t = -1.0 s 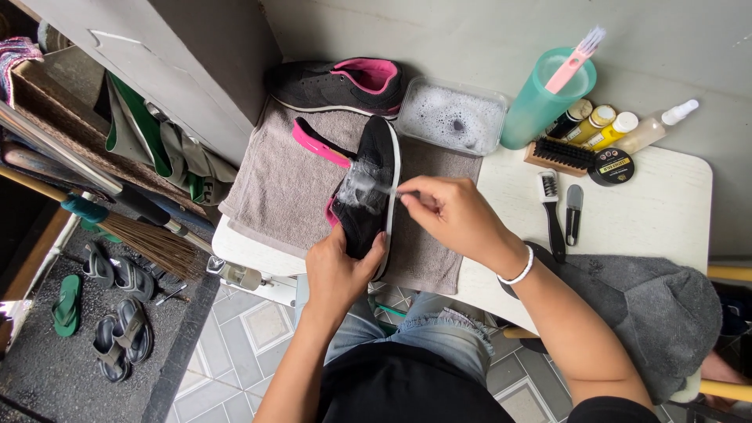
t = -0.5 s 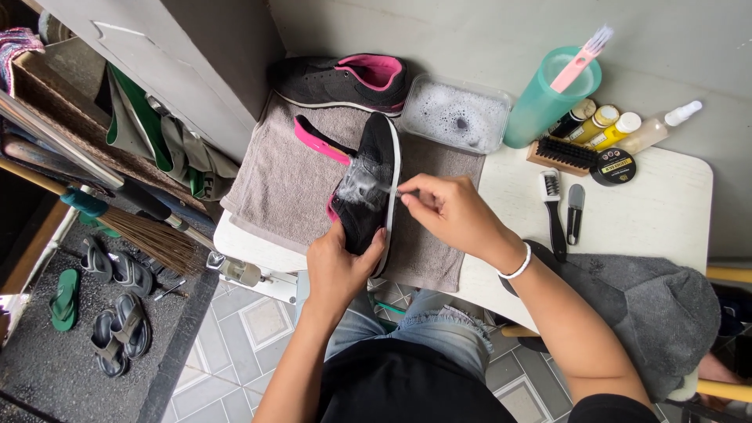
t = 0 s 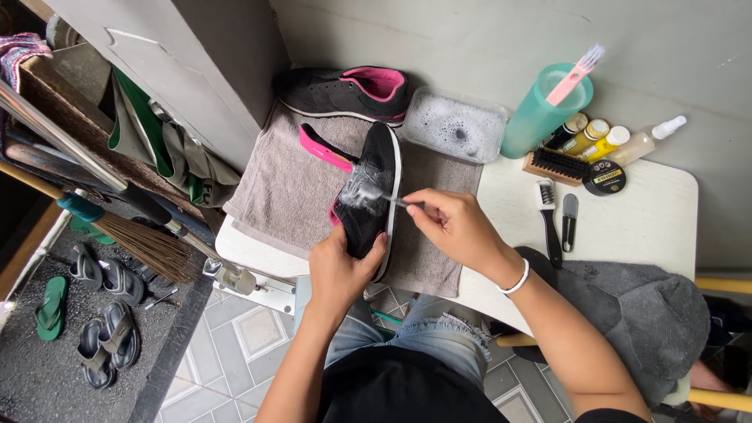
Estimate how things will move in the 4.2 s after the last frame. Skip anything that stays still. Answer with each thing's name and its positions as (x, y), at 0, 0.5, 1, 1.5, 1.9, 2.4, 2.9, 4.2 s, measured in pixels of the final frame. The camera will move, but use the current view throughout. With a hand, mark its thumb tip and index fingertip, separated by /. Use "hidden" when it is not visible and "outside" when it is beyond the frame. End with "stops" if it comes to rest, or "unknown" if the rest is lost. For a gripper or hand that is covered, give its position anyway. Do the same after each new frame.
small gray toothbrush: (402, 202) (395, 209) (407, 198) (409, 191) (402, 208) (400, 221) (400, 215) (402, 213)
left hand: (382, 237)/(357, 247) (379, 237)/(357, 247) (380, 237)/(358, 246) (384, 238)/(357, 250) (391, 240)/(362, 248) stops
right hand: (416, 209)/(404, 204) (411, 216)/(402, 214) (421, 207)/(414, 207) (425, 201)/(419, 199) (417, 216)/(410, 220) (417, 227)/(410, 231) (418, 223)/(412, 229) (417, 220)/(410, 221)

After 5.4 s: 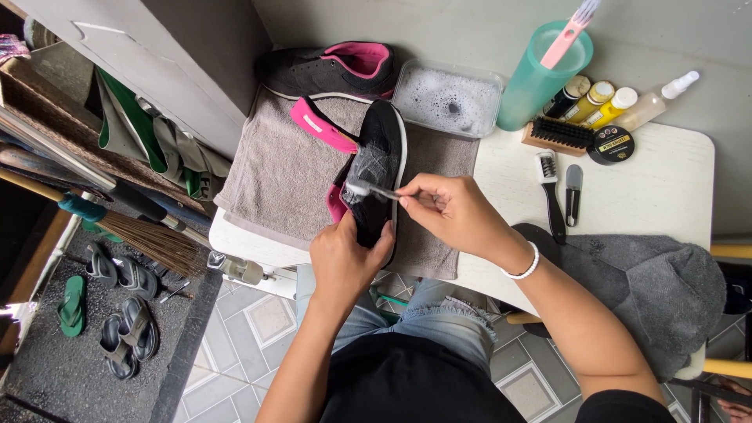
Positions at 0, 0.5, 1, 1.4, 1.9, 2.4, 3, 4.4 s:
small gray toothbrush: (390, 194) (389, 197) (468, 128) (463, 134) (478, 155) (474, 129) (482, 126) (375, 208)
right hand: (406, 200)/(398, 203) (404, 201)/(395, 204) (477, 136)/(472, 132) (477, 158)/(476, 151) (489, 180)/(490, 175) (490, 137)/(483, 137) (486, 125)/(481, 126) (395, 214)/(383, 206)

